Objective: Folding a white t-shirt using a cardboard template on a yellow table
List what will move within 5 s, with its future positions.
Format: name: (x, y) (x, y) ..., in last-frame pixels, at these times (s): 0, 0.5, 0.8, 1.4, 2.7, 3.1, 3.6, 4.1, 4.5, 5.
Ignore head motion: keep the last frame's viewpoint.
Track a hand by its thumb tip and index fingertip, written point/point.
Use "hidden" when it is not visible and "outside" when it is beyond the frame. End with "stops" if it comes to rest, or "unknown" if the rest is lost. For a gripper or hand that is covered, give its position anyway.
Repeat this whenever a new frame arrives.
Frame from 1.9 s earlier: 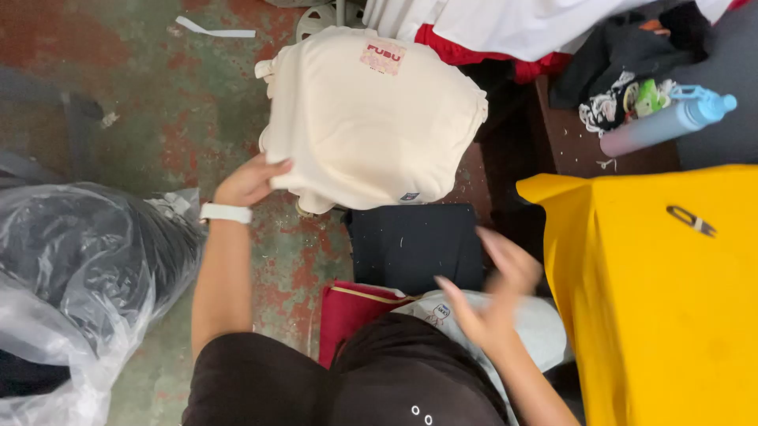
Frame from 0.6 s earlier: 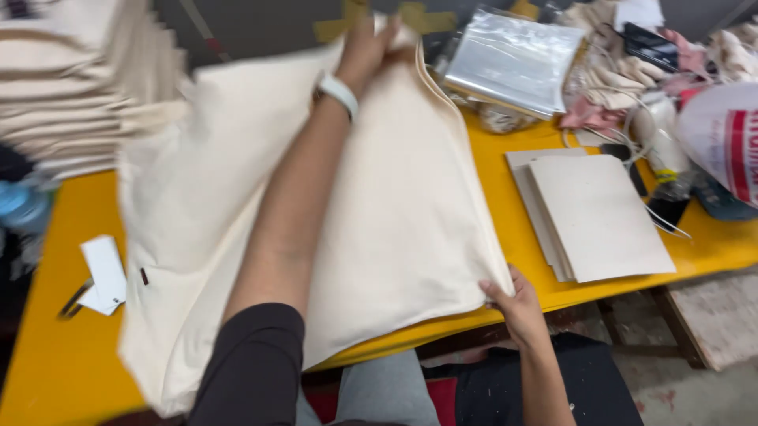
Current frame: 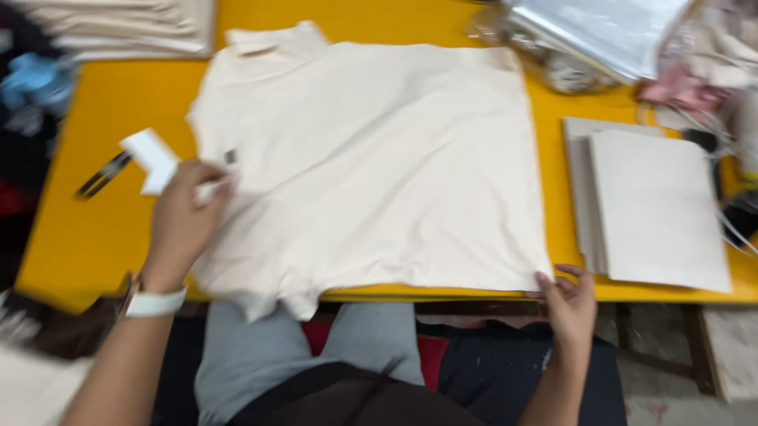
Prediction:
cream white t-shirt: (367, 172) (392, 179) (359, 186) (351, 176) (345, 208) (344, 198) (352, 193) (331, 178) (328, 171) (350, 169)
left hand: (233, 185)/(233, 183) (229, 316)/(204, 316) (239, 325)/(221, 316) (238, 300)/(230, 301) (131, 304)/(140, 313) (151, 251)/(129, 247) (180, 123)/(179, 123) (161, 105)/(163, 103) (181, 109)/(169, 100) (260, 77)/(251, 54)
right hand: (541, 273)/(558, 268) (601, 288)/(621, 282) (349, 242)/(331, 228) (185, 242)/(178, 238) (385, 317)/(386, 310) (535, 252)/(548, 260) (306, 38)/(300, 31) (260, 13)/(268, 5) (300, 48)/(317, 46) (441, 1)/outside

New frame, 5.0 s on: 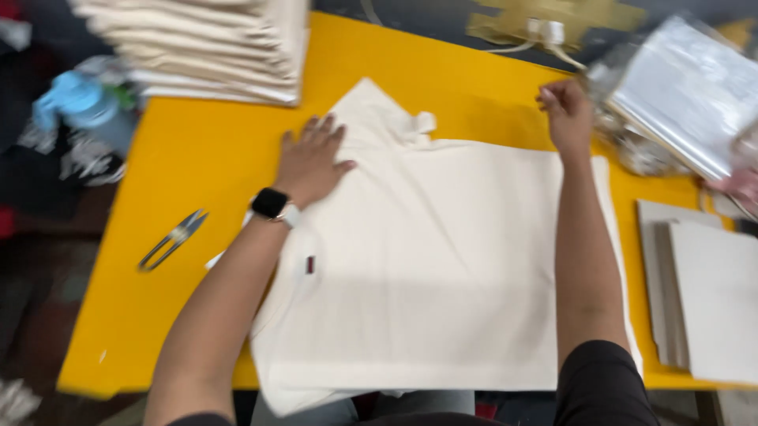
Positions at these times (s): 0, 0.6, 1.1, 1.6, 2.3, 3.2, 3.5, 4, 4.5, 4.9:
cream white t-shirt: (438, 260) (448, 262) (437, 253) (433, 264) (430, 274) (422, 260) (431, 248) (443, 259) (434, 253) (442, 256)
black thread snips: (173, 239) (173, 239) (173, 239) (407, 153) (577, 158) (206, 155) (179, 169) (167, 188) stops
left hand: (353, 156)/(341, 127) (357, 96)/(351, 85) (176, 209)/(155, 197) (419, 167)/(412, 152) (588, 164)/(574, 154) (229, 166)/(216, 153) (185, 179)/(172, 165) (279, 172)/(271, 168) (291, 230)/(289, 208) (268, 213)/(262, 180)
right hand: (545, 94)/(546, 93) (604, 164)/(620, 168) (583, 156)/(582, 153) (595, 152)/(596, 154) (606, 155)/(605, 158) (607, 149)/(608, 161) (568, 151)/(577, 137) (402, 115)/(420, 101) (383, 93)/(395, 83) (564, 261)/(569, 244)

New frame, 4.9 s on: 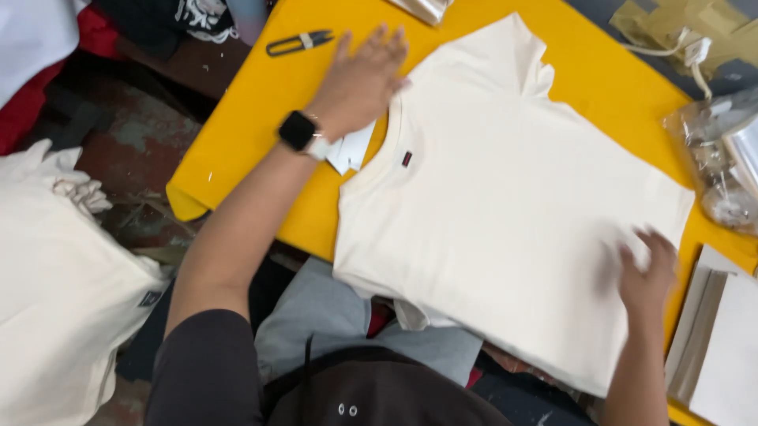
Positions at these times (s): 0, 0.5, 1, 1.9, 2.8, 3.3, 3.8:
cream white t-shirt: (503, 207) (514, 222) (527, 249) (508, 227) (537, 247) (513, 223) (538, 247)
grey cardboard template sheet: (732, 355) (732, 355) (732, 355) (732, 355) (732, 355) (749, 363) outside
left hand: (401, 86)/(403, 54) (337, 262)/(326, 259) (350, 280)/(336, 272) (348, 311)/(339, 277) (365, 183)/(368, 155) (409, 76)/(391, 74) (441, 102)/(433, 58)
right hand: (624, 246)/(636, 232) (647, 382)/(665, 392) (376, 252)/(356, 241) (416, 333)/(418, 325) (682, 396)/(724, 401) (713, 411)/(731, 413) (756, 423)/(752, 415)

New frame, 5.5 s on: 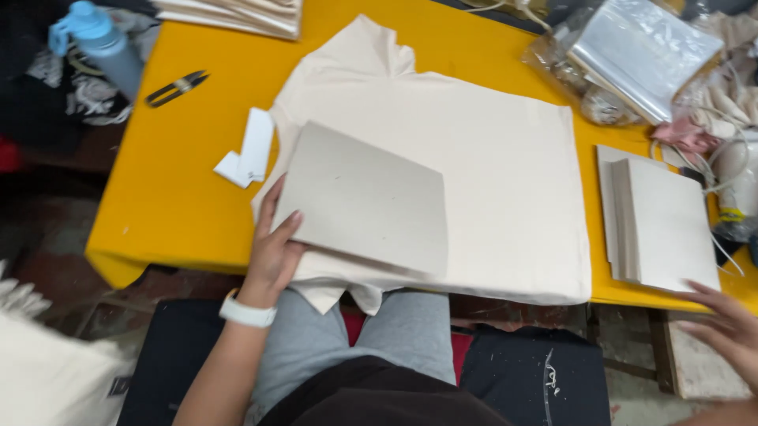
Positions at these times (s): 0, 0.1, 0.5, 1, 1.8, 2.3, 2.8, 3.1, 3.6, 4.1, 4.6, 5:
cream white t-shirt: (456, 183) (456, 183) (456, 183) (456, 183) (456, 183) (456, 183) (456, 183) (456, 183) (437, 170) (448, 154) (444, 159) (435, 157)
grey cardboard template sheet: (365, 199) (382, 199) (383, 179) (346, 170) (332, 165) (333, 165) (331, 165) (334, 162) (337, 167) (368, 140) (362, 136) (362, 136)
left hand: (301, 214)/(285, 178) (319, 220)/(302, 179) (318, 219)/(295, 187) (273, 198)/(254, 178) (257, 188)/(252, 190) (256, 187)/(251, 189) (252, 187)/(245, 189) (289, 306)/(275, 306) (333, 328)/(332, 284) (335, 121)/(336, 134) (333, 127)/(325, 133) (328, 124)/(318, 130)

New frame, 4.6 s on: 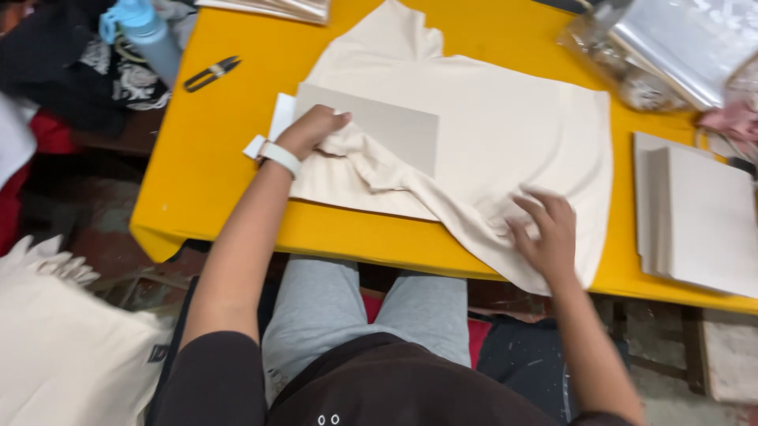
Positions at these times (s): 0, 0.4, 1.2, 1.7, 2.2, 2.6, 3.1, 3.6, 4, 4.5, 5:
cream white t-shirt: (462, 148) (456, 147) (457, 143) (461, 136) (460, 135) (443, 156) (450, 171) (450, 168) (447, 166) (446, 166) (447, 173)
left hand: (349, 115)/(343, 121) (345, 112)/(336, 118) (345, 110)/(340, 118) (347, 114)/(339, 119) (353, 117)/(345, 123) (347, 116)/(344, 118) (283, 90)/(290, 89) (375, 144)/(374, 112) (381, 144)/(370, 106) (381, 145)/(370, 106) (362, 140)/(362, 112)
right hand: (495, 234)/(502, 210) (592, 286)/(583, 271) (613, 194)/(624, 196) (413, 178)/(396, 162) (386, 27)/(371, 6) (376, 147)/(384, 146) (351, 223)/(367, 215) (354, 226)/(358, 212) (534, 166)/(523, 142) (627, 203)/(622, 191) (501, 156)/(503, 129)

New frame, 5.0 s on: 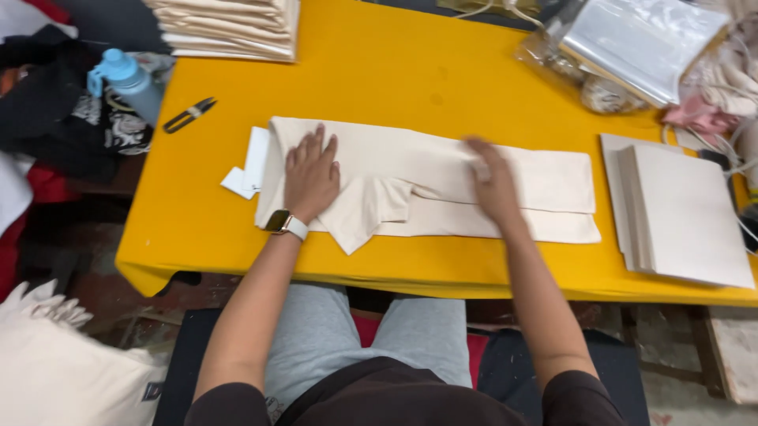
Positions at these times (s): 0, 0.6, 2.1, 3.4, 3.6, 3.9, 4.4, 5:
left hand: (336, 166)/(335, 140) (279, 114)/(277, 116) (277, 212)/(257, 201) (284, 181)/(286, 161) (336, 157)/(337, 136) (326, 175)/(333, 153) (331, 152)/(332, 170) (317, 178)/(335, 144)
right hand: (470, 169)/(468, 144) (304, 200)/(299, 165) (303, 227)/(302, 175) (314, 212)/(318, 202) (314, 220)/(311, 200) (409, 211)/(396, 201) (412, 157)/(414, 150) (404, 160)/(396, 137)

